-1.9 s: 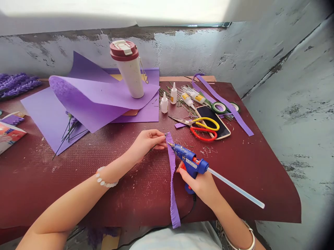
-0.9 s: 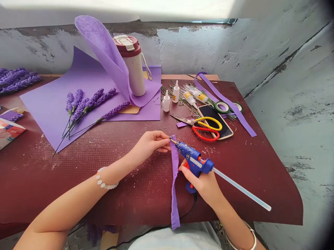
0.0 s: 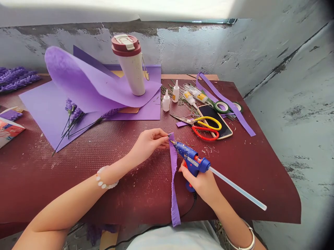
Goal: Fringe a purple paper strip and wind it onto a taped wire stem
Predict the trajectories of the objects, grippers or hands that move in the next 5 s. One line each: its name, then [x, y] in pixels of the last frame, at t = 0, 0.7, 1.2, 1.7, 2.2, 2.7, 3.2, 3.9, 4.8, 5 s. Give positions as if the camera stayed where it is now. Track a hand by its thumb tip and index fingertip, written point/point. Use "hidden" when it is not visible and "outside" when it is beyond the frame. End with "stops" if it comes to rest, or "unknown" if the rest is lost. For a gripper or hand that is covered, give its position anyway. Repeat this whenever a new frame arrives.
blue hot glue gun: [192, 159] [201, 154] [187, 156] [191, 160] stops
fringed purple paper strip: [173, 178] [173, 177] [170, 178] [197, 176] [179, 172] [176, 174] [174, 174] [170, 176] stops
green taped wire stem: hidden [147, 146] [137, 158] hidden hidden hidden hidden [134, 139] [147, 128] [149, 127]
left hand: [173, 138]/[170, 140] [167, 131]/[164, 132] [166, 134]/[163, 137] [203, 129]/[198, 130] [194, 137]/[193, 140] [190, 139]/[191, 138] [191, 141]/[188, 143] [186, 140]/[184, 146] [179, 140]/[183, 147] [181, 140]/[183, 147]
right hand: [182, 166]/[181, 168] [192, 162]/[191, 150] [194, 165]/[193, 157] [206, 115]/[201, 122] [196, 134]/[194, 134] [194, 136]/[190, 137] [193, 139]/[190, 140] [195, 136]/[190, 146] [192, 143]/[195, 149] [191, 144]/[195, 149]

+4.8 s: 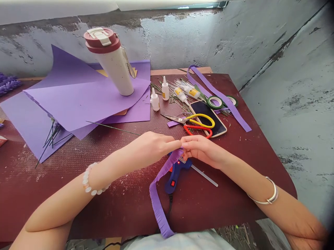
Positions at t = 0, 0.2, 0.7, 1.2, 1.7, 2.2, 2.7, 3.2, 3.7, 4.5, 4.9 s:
fringed purple paper strip: [153, 185] [153, 185] [152, 184] [173, 184] [173, 187] [171, 190] [174, 189] [167, 187] [170, 187] [165, 186] [177, 187]
green taped wire stem: [130, 133] [132, 131] [131, 136] [125, 127] [127, 121] [115, 134] [119, 133] [122, 137] [122, 137] [116, 146] [131, 132]
left hand: [166, 143]/[172, 150] [169, 143]/[171, 150] [164, 148]/[172, 153] [169, 127]/[173, 126] [189, 140]/[185, 142] [183, 141]/[178, 145] [189, 143]/[184, 141] [188, 138]/[183, 144] [186, 138]/[183, 142] [188, 143]/[185, 146] [185, 136]/[186, 144]
right hand: [180, 146]/[184, 151] [179, 146]/[184, 152] [177, 152]/[183, 153] [186, 137]/[188, 140] [186, 135]/[189, 138] [183, 137]/[185, 142] [186, 134]/[184, 136] [189, 139]/[180, 141] [187, 140]/[182, 136] [186, 139]/[187, 143] [188, 137]/[189, 140]

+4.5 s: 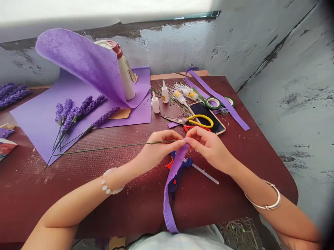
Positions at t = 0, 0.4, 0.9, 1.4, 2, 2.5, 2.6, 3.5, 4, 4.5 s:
fringed purple paper strip: [168, 183] [178, 183] [173, 179] [171, 180] [169, 179] [168, 180] [170, 180] [163, 182] [163, 182] [178, 181]
green taped wire stem: [121, 146] [134, 133] [140, 123] [138, 123] [141, 124] [139, 124] [137, 125] [139, 128] [140, 125] [149, 128]
left hand: [187, 142]/[184, 145] [184, 135]/[186, 143] [180, 131]/[181, 134] [184, 135]/[184, 136] [183, 134]/[183, 135] [183, 136]/[183, 137] [182, 134]/[181, 134] [187, 139]/[187, 141] [187, 143]/[184, 141] [172, 138]/[174, 143]
right hand: [186, 138]/[187, 142] [188, 136]/[189, 139] [190, 138]/[188, 130] [194, 126]/[205, 142] [185, 141]/[186, 141] [200, 122]/[201, 125] [201, 122]/[202, 122] [193, 128]/[197, 146] [185, 136]/[191, 148] [190, 130]/[195, 140]

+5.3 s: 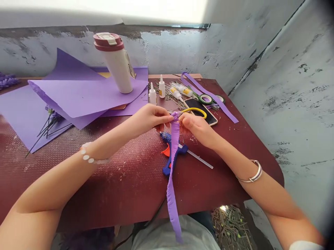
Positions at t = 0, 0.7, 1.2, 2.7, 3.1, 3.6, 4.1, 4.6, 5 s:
fringed purple paper strip: [171, 177] [177, 177] [180, 177] [177, 173] [183, 170] [177, 175] [177, 176] [182, 173] [178, 172]
green taped wire stem: hidden hidden [145, 150] hidden [159, 132] hidden hidden hidden hidden
left hand: [178, 119]/[173, 127] [184, 127]/[178, 133] [180, 131]/[182, 138] [182, 133]/[182, 133] [184, 124]/[183, 130] [183, 126]/[183, 128] [182, 124]/[182, 130] [187, 124]/[183, 134] [185, 126]/[181, 132]
right hand: [178, 118]/[178, 128] [180, 119]/[181, 122] [180, 122]/[181, 125] [183, 124]/[180, 125] [187, 122]/[183, 125] [184, 127]/[185, 120] [184, 123]/[184, 123] [184, 125]/[184, 129] [181, 129]/[185, 121]

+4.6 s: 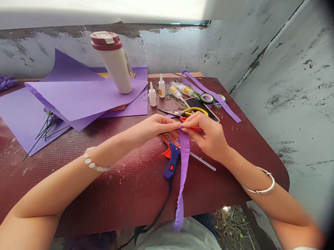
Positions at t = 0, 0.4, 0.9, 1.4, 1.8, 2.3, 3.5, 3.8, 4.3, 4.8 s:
fringed purple paper strip: [183, 178] [179, 177] [180, 182] [179, 183] [182, 182] [181, 185] [180, 183] [180, 183] [179, 183] [180, 181]
green taped wire stem: hidden hidden [124, 135] [135, 141] [144, 146] [148, 142] hidden hidden hidden hidden
left hand: [188, 126]/[184, 137] [186, 128]/[182, 134] [182, 131]/[180, 131] [180, 131]/[180, 135] [182, 126]/[182, 136] [184, 128]/[185, 138] [187, 128]/[184, 140] [187, 131]/[184, 139] [182, 131]/[182, 134] [182, 132]/[180, 136]
right hand: [185, 127]/[185, 131] [182, 131]/[186, 122] [182, 130]/[181, 124] [184, 129]/[181, 130] [184, 127]/[182, 127] [186, 126]/[182, 127] [182, 127]/[181, 127] [184, 129]/[183, 127] [183, 135]/[178, 120] [188, 123]/[190, 123]

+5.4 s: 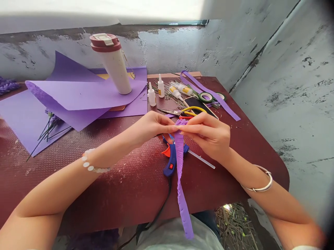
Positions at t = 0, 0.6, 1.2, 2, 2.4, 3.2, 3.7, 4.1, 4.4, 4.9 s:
fringed purple paper strip: [179, 179] [179, 179] [182, 177] [180, 179] [187, 177] [187, 177] [191, 170] [185, 176] [183, 179] [180, 185]
green taped wire stem: hidden [148, 144] [146, 146] [131, 159] [124, 165] [125, 163] [125, 162] hidden hidden hidden
left hand: [182, 129]/[179, 134] [185, 136]/[179, 143] [186, 133]/[181, 140] [178, 128]/[177, 135] [181, 128]/[178, 135] [181, 128]/[180, 134] [179, 122]/[178, 126] [179, 126]/[176, 131] [180, 131]/[178, 137] [181, 135]/[178, 143]
right hand: [185, 130]/[179, 130] [187, 134]/[179, 137] [187, 130]/[183, 136] [182, 128]/[183, 133] [182, 126]/[183, 130] [182, 128]/[183, 132] [187, 120]/[188, 125] [187, 125]/[185, 130] [185, 122]/[186, 130] [179, 131]/[179, 134]

